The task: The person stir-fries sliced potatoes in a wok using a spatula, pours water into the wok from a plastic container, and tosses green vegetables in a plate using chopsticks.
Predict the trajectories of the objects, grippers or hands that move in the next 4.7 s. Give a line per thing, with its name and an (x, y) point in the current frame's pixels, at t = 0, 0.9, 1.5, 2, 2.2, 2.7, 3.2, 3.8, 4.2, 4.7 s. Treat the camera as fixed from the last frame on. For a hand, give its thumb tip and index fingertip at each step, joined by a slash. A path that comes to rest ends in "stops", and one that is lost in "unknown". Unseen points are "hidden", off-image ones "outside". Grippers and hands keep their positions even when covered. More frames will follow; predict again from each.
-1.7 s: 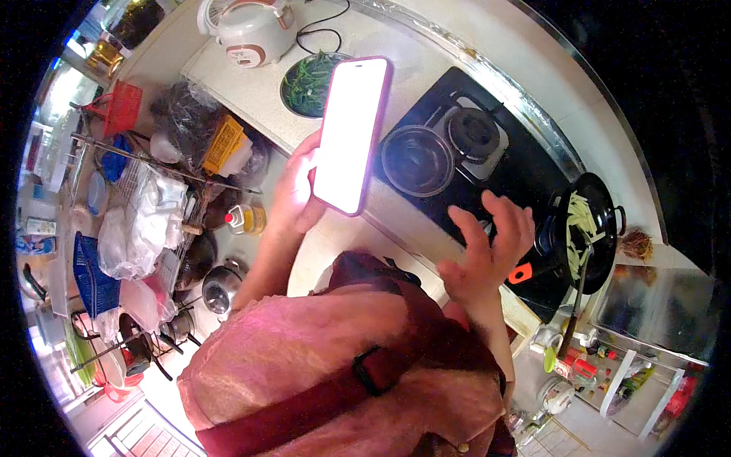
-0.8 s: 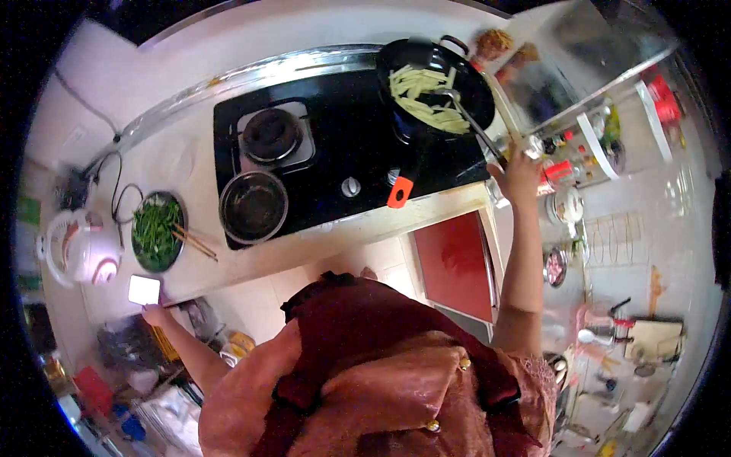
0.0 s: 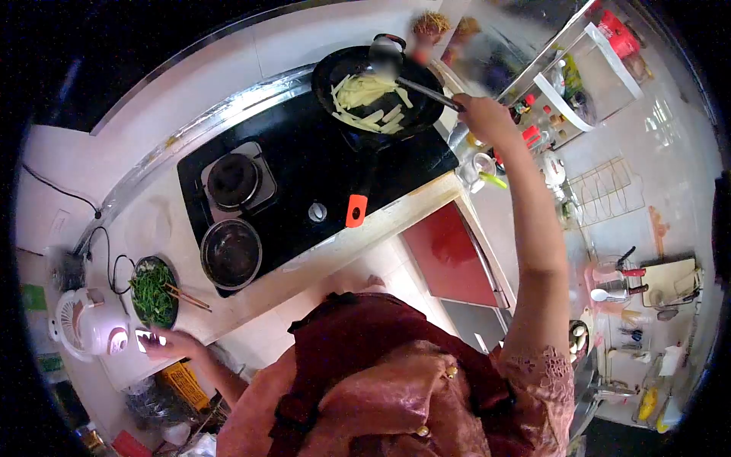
metal spatula with wooden handle: (427, 91) (474, 102) (415, 86) (485, 101) (444, 95) (429, 101) (439, 109) (392, 90) (452, 107) (412, 101)
left hand: (151, 329)/(141, 333) (371, 199)/(350, 176) (370, 199)/(347, 174) (371, 198)/(355, 178) (370, 197)/(355, 178) (372, 199)/(358, 177) (358, 197)/(342, 175) stops
right hand: (463, 113)/(458, 105) (506, 128)/(498, 114) (447, 114)/(446, 100) (541, 119)/(535, 107) (489, 116)/(495, 113) (472, 133)/(469, 122) (489, 144)/(485, 129) (428, 125)/(424, 106) (509, 142)/(503, 126) (440, 134)/(444, 125)

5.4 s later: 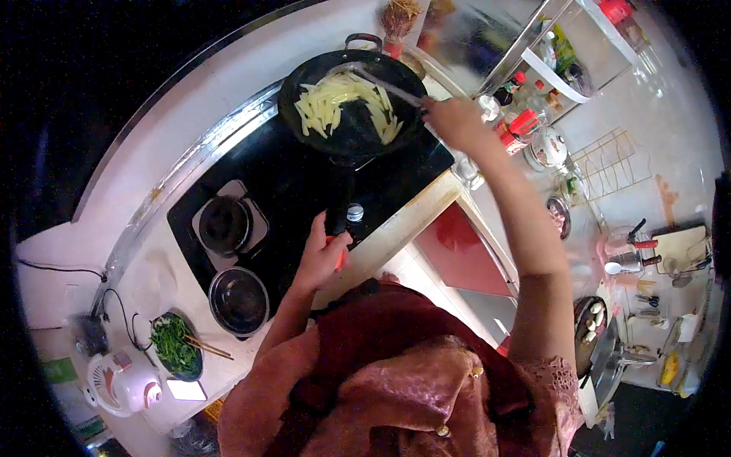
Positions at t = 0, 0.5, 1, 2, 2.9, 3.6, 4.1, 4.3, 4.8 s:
metal spatula with wooden handle: (391, 88) (443, 121) (406, 125) (423, 129) (422, 126) (387, 83) (462, 129) (418, 126) (392, 123)
right hand: (430, 114)/(436, 110) (497, 138)/(493, 124) (453, 152)/(446, 135) (492, 156)/(475, 133) (483, 157)/(471, 133) (424, 119)/(423, 102) (531, 153)/(520, 132) (474, 150)/(464, 129) (447, 151)/(431, 127)

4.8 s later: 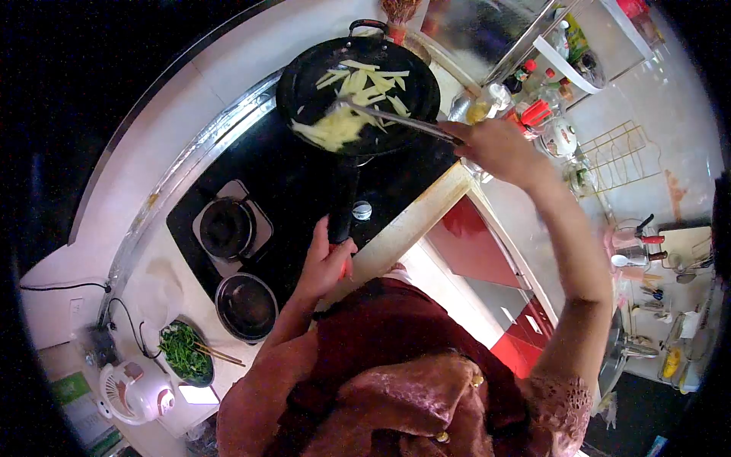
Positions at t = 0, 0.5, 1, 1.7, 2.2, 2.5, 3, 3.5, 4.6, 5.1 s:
metal spatula with wooden handle: (403, 120) (430, 118) (397, 120) (392, 94) (432, 102) (428, 124) (428, 105) (391, 111) (406, 94) (436, 102)
right hand: (464, 152)/(447, 125) (490, 149)/(476, 124) (450, 158)/(446, 142) (440, 134)/(432, 111) (479, 141)/(474, 117) (478, 161)/(469, 139) (488, 132)/(479, 113) (450, 143)/(438, 119) (449, 128)/(439, 106) (475, 145)/(469, 119)

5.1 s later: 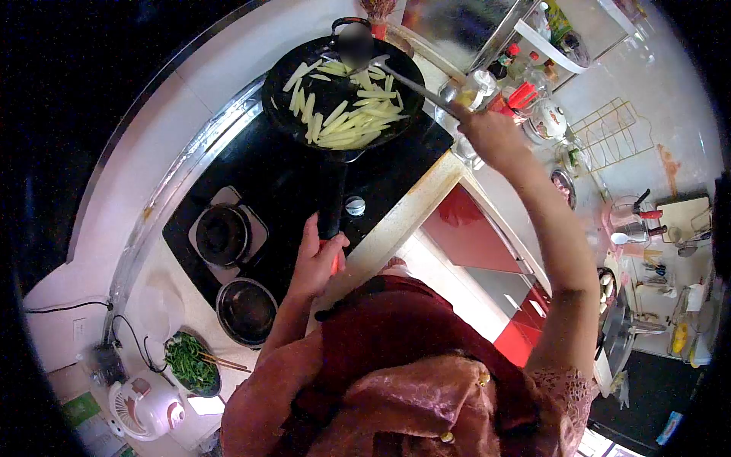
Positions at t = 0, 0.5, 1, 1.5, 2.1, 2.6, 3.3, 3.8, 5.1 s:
black wok with orange-tipped handle: (344, 94) (344, 94) (345, 94) (344, 95) (342, 95) (359, 96) (456, 100) (424, 86) (341, 99)
metal spatula with wooden handle: (420, 90) (434, 119) (380, 110) (391, 109) (451, 125) (393, 93) (403, 106) (383, 102) (416, 85)
left hand: (341, 236)/(324, 211) (340, 237)/(323, 210) (341, 236)/(325, 212) (341, 237)/(321, 212) (341, 236)/(317, 213) (345, 236)/(315, 206) (323, 236)/(302, 219) (335, 235)/(313, 224) (339, 237)/(314, 219)
right hand: (463, 130)/(455, 105) (496, 151)/(479, 130) (435, 147)/(422, 123) (448, 138)/(433, 114) (521, 162)/(502, 135) (437, 123)/(425, 102) (483, 144)/(480, 147) (457, 120)/(443, 106) (462, 107)/(442, 85)

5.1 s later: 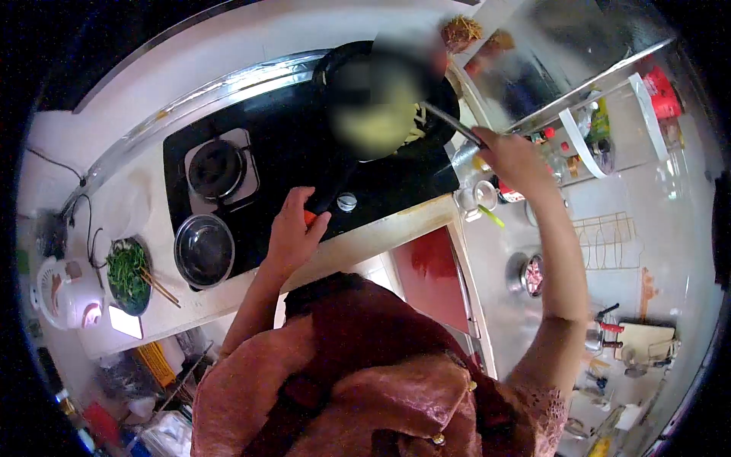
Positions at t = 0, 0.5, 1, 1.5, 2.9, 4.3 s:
metal spatula with wooden handle: (452, 121) (473, 160) (434, 103) (457, 161) (424, 168) (424, 168)
left hand: (324, 216)/(310, 189) (323, 216)/(310, 188) (324, 216)/(311, 189) (322, 215)/(311, 186) (291, 199)/(288, 173) (124, 248)/(139, 245)
right hand: (483, 154)/(475, 128) (531, 210)/(523, 183) (458, 143)/(459, 120) (504, 202)/(497, 173) (529, 273)/(524, 275) (397, 291)/(395, 286)

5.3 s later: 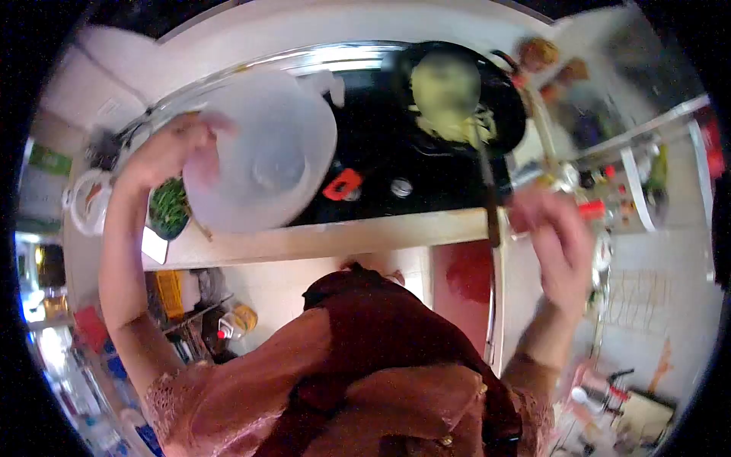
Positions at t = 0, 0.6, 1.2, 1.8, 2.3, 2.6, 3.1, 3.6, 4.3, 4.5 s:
translucent plastic container: (260, 151) (546, 228) (561, 137) (561, 100) (582, 95) (601, 172) (551, 126) (460, 65) (571, 107) (610, 203)
left hand: (208, 133)/(231, 135) (494, 214)/(482, 180) (250, 267)/(254, 252) (243, 270)/(246, 259) (262, 251)/(267, 239) (284, 234)/(287, 223) (288, 230)/(290, 221) (253, 264)/(255, 253) (280, 240)/(280, 229) (296, 215)/(298, 206)
right hand: (520, 233)/(519, 196) (590, 216)/(585, 182) (593, 127)/(590, 109) (583, 88)/(584, 73) (615, 110)/(612, 100) (635, 180)/(633, 160) (594, 123)/(589, 98) (476, 45)/(475, 31) (608, 120)/(608, 110) (636, 226)/(640, 211)

